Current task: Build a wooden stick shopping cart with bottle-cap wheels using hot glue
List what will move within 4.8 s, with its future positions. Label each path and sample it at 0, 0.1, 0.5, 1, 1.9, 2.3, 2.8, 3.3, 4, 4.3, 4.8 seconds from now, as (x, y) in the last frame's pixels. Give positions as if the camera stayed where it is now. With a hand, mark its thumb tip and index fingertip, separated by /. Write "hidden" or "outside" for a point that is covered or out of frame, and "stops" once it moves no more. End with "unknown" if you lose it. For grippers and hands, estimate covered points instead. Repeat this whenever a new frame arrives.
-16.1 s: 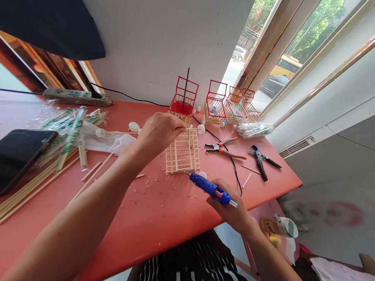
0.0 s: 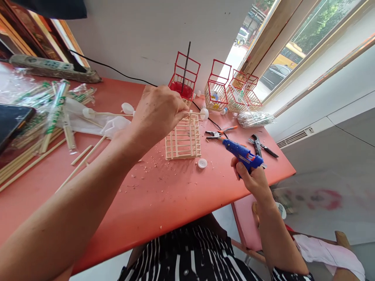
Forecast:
blue hot glue gun: (243, 155) (249, 148) (243, 138) (232, 135) (235, 134) stops
right hand: (237, 161)/(234, 164) (242, 155)/(241, 153) (242, 145)/(242, 138) (236, 142)/(233, 131) (204, 154)/(198, 141) (198, 153)/(192, 140) (195, 162)/(189, 152) (195, 163)/(189, 152) (192, 167)/(184, 155) (191, 168)/(184, 154) (189, 169)/(184, 154)

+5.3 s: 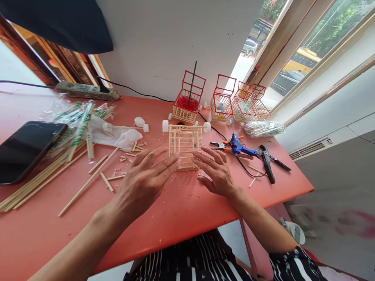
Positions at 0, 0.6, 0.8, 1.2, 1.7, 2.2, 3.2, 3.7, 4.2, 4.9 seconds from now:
left hand: (163, 170)/(180, 163) (165, 174)/(182, 169) (165, 174)/(182, 169) (165, 173)/(183, 167) (164, 173)/(183, 166) (165, 172)/(182, 166) (176, 164)/(182, 151) (175, 166)/(184, 153) (174, 172)/(183, 161) (174, 174)/(185, 167)
right hand: (197, 177)/(191, 158) (194, 181)/(187, 167) (192, 182)/(186, 169) (192, 183)/(186, 164) (192, 184)/(186, 166) (190, 186)/(184, 166) (187, 175)/(185, 151) (188, 177)/(185, 153) (206, 173)/(203, 151) (242, 152)/(244, 148)

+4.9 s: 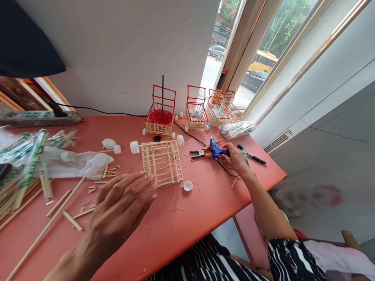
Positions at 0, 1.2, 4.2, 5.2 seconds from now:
blue hot glue gun: (217, 150) (210, 171) (219, 151) (219, 151)
left hand: (150, 193)/(159, 185) (205, 190)/(207, 192) (52, 214)/(63, 204) (75, 212)/(82, 212)
right hand: (222, 154)/(223, 149) (217, 182)/(219, 177) outside (145, 266)/(141, 270)

